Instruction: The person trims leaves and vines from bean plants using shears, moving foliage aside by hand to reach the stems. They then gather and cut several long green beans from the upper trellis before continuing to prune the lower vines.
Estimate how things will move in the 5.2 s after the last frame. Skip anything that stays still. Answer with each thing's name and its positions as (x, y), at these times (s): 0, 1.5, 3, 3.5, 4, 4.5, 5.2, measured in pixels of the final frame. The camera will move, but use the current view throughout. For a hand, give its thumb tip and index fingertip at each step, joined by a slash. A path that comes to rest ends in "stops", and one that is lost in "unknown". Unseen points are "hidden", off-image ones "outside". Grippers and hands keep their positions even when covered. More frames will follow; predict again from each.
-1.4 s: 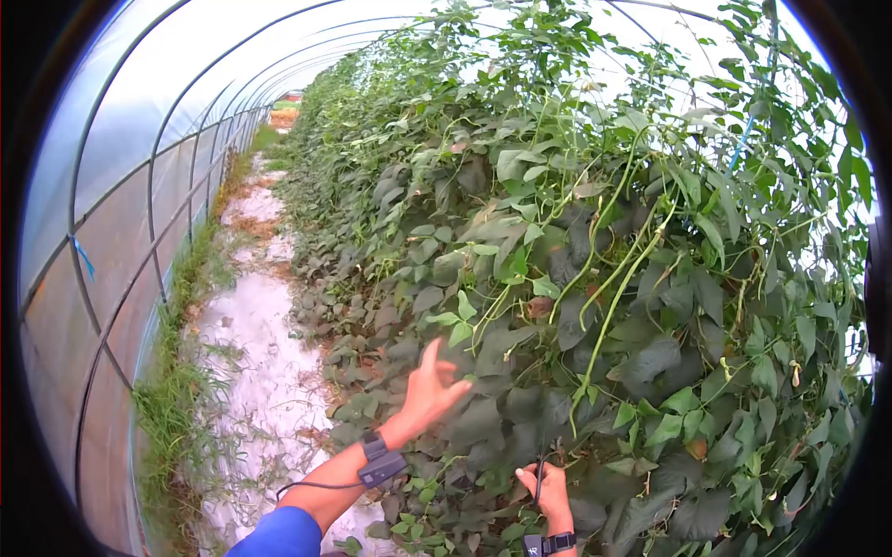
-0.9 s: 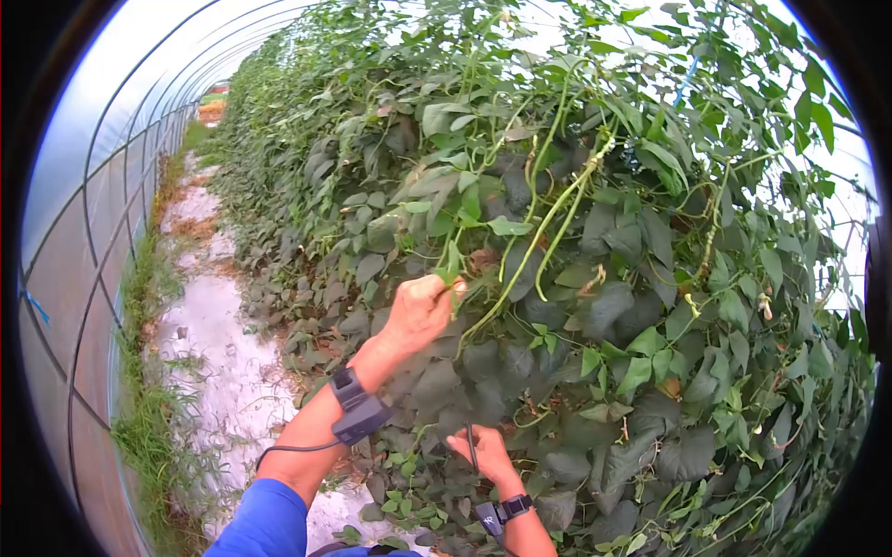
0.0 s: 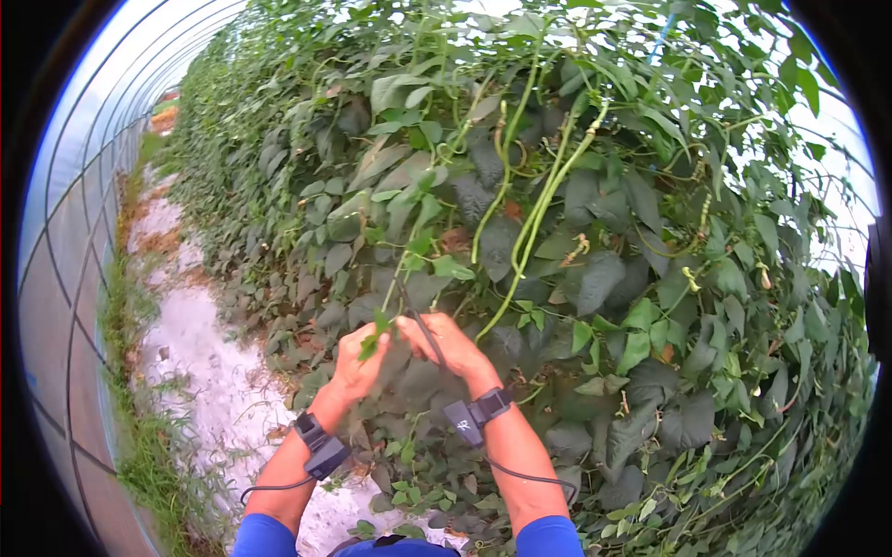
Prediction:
black pruning shears: (424, 330) (502, 524) (475, 527) (511, 489) (517, 466) (502, 482) outside
green bean leaf sprig: (531, 316) (573, 387) hidden hidden hidden hidden hidden
left hand: (387, 336)/(390, 333) (553, 401)/(557, 389) (359, 531)/(355, 520) (363, 547)/(359, 545) stops
right hand: (401, 321)/(410, 344) (498, 507)/(489, 524) (462, 513)/(464, 528) (503, 474)/(504, 489) (515, 446)/(511, 462) (497, 463)/(494, 480) (468, 554)/outside

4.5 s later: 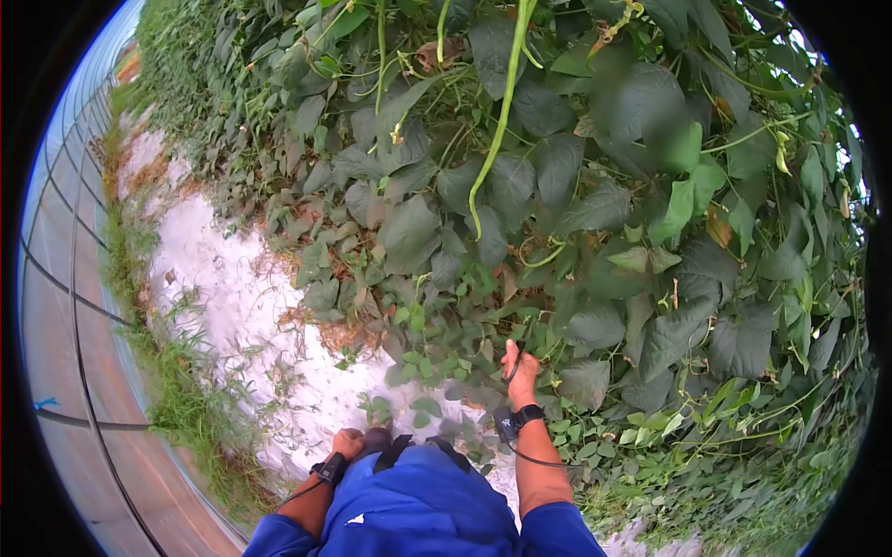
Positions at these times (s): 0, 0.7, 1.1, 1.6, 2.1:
black pruning shears: (514, 365) (490, 450) (513, 440) hidden hidden
left hand: (362, 440)/(362, 439) (366, 436)/(364, 436) (369, 434)/(368, 435) (363, 448)/(362, 449) (356, 465)/(354, 464)
right hand: (510, 342)/(506, 362) (480, 441)/(481, 454) (509, 425)/(514, 437) (561, 386)/(562, 389) (570, 372)/(573, 369)

